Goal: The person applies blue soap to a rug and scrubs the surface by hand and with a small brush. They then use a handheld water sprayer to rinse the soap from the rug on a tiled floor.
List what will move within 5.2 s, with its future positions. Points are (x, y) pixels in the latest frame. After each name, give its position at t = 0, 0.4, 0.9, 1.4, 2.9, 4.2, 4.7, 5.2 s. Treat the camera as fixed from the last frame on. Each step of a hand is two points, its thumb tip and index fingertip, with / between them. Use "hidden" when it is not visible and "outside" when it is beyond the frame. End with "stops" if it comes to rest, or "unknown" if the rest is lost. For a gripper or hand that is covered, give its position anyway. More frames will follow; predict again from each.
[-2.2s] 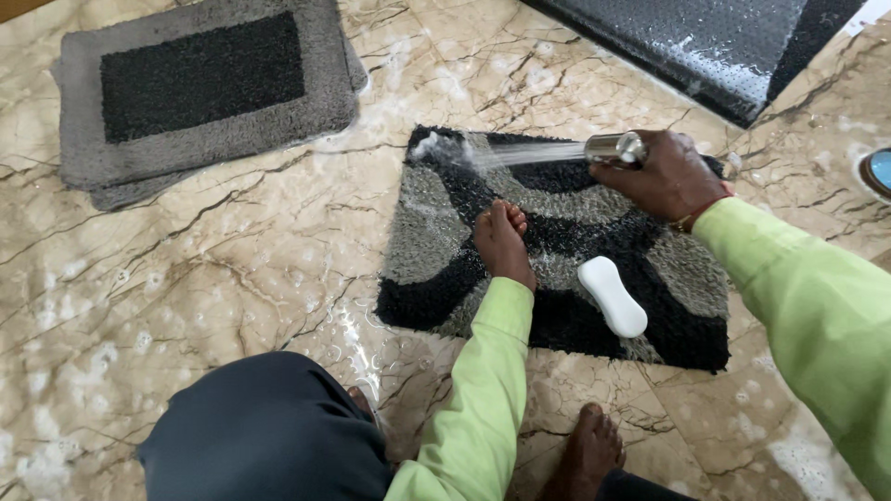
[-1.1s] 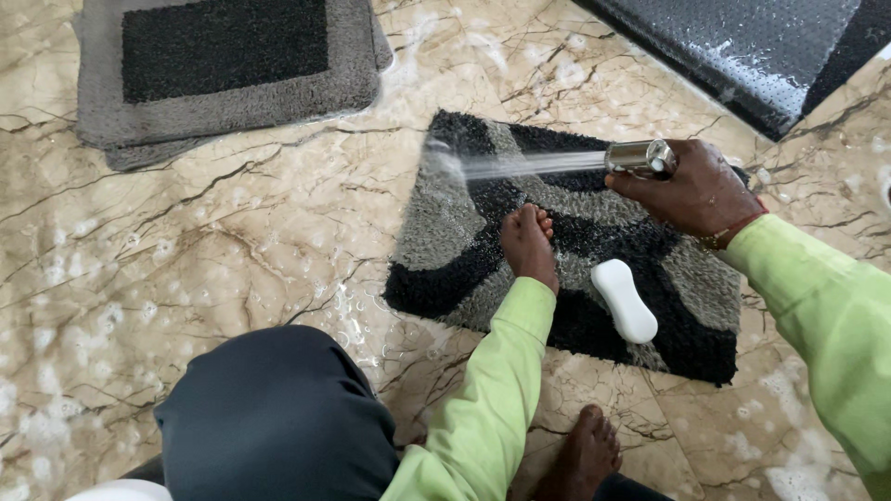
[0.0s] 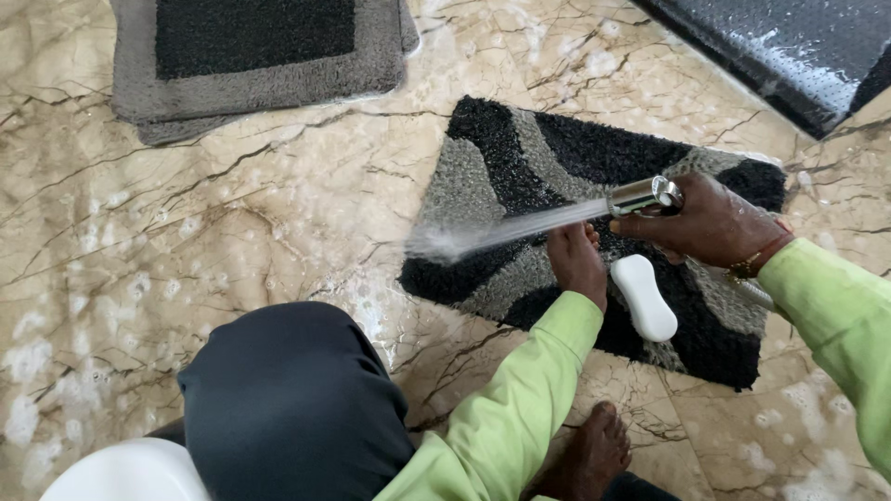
chrome handheld water sprayer: (646, 196) (638, 210) (644, 219) (696, 191) (766, 146) (796, 175) (787, 203) (740, 211)
left hand: (571, 214)/(585, 223) (587, 224)/(602, 232) (599, 230)/(608, 230) (634, 249)/(639, 257) (629, 252)/(629, 256) (620, 257)/(622, 261) (616, 254)/(617, 258) (596, 247)/(596, 251)
right hand: (614, 226)/(621, 213) (611, 244)/(632, 241) (622, 249)/(636, 247) (666, 229)/(694, 230) (739, 181)/(751, 170) (779, 210)/(833, 217) (775, 242)/(830, 248) (738, 246)/(798, 246)

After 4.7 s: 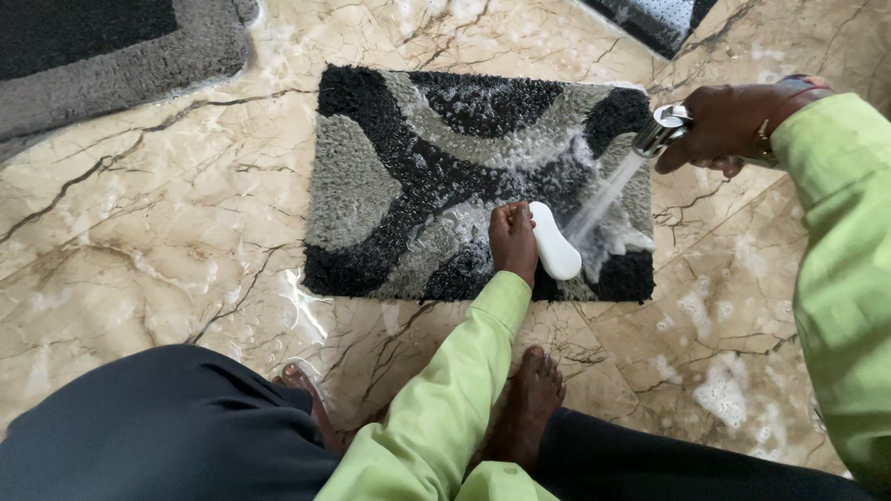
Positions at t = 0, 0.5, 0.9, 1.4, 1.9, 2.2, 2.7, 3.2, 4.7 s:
chrome handheld water sprayer: (663, 129) (626, 144) (654, 141) (669, 143) (742, 56) (710, 94) (693, 151) (669, 306) (687, 292)
white scrub brush: (554, 242) (554, 242) (554, 242) (545, 242) (546, 248) (761, 271) stops
left hand: (524, 206)/(526, 209) (504, 203)/(505, 207) (526, 217)/(515, 208) (537, 223)/(524, 204) (527, 221)/(515, 205) (522, 217)/(509, 202) (447, 202)/(436, 190) (464, 240)/(455, 224) (403, 241)/(382, 211)
right hand: (659, 168)/(702, 165) (630, 178)/(678, 168) (659, 176)/(692, 168) (672, 177)/(705, 172) (725, 95)/(763, 68) (695, 134)/(723, 131) (649, 207)/(665, 201) (653, 328)/(675, 316) (410, 300)/(422, 247)

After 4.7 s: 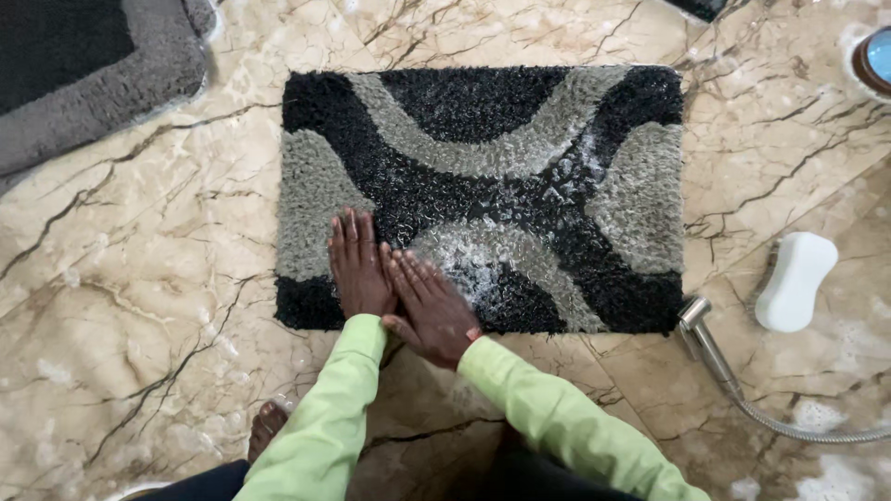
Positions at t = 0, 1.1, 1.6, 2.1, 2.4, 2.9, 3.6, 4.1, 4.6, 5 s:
chrome handheld water sprayer: (699, 323) (699, 323) (699, 323) (699, 323) (699, 323) (715, 353) (721, 472) outside outside outside
left hand: (388, 242)/(365, 208) (392, 238)/(372, 206) (395, 236)/(376, 203) (409, 238)/(393, 208) (411, 235)/(393, 203) stops
right hand: (390, 314)/(403, 255) (582, 180)/(623, 158) (524, 128)/(573, 98) (428, 162)/(452, 106) (616, 134)/(681, 109) (689, 368)/(724, 336) (734, 497)/(731, 475) outside outside outside

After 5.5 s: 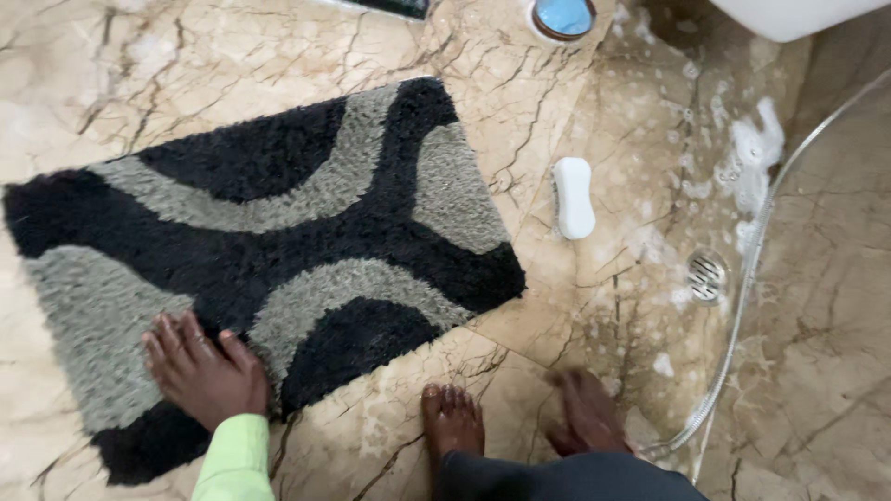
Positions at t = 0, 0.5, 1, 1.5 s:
left hand: (225, 329)/(186, 309) (212, 341)/(184, 317) (215, 348)/(186, 325) (218, 348)/(192, 326)
right hand: (469, 393)/(456, 361) (296, 356)/(304, 292) (329, 276)/(350, 220) (408, 216)/(424, 181)

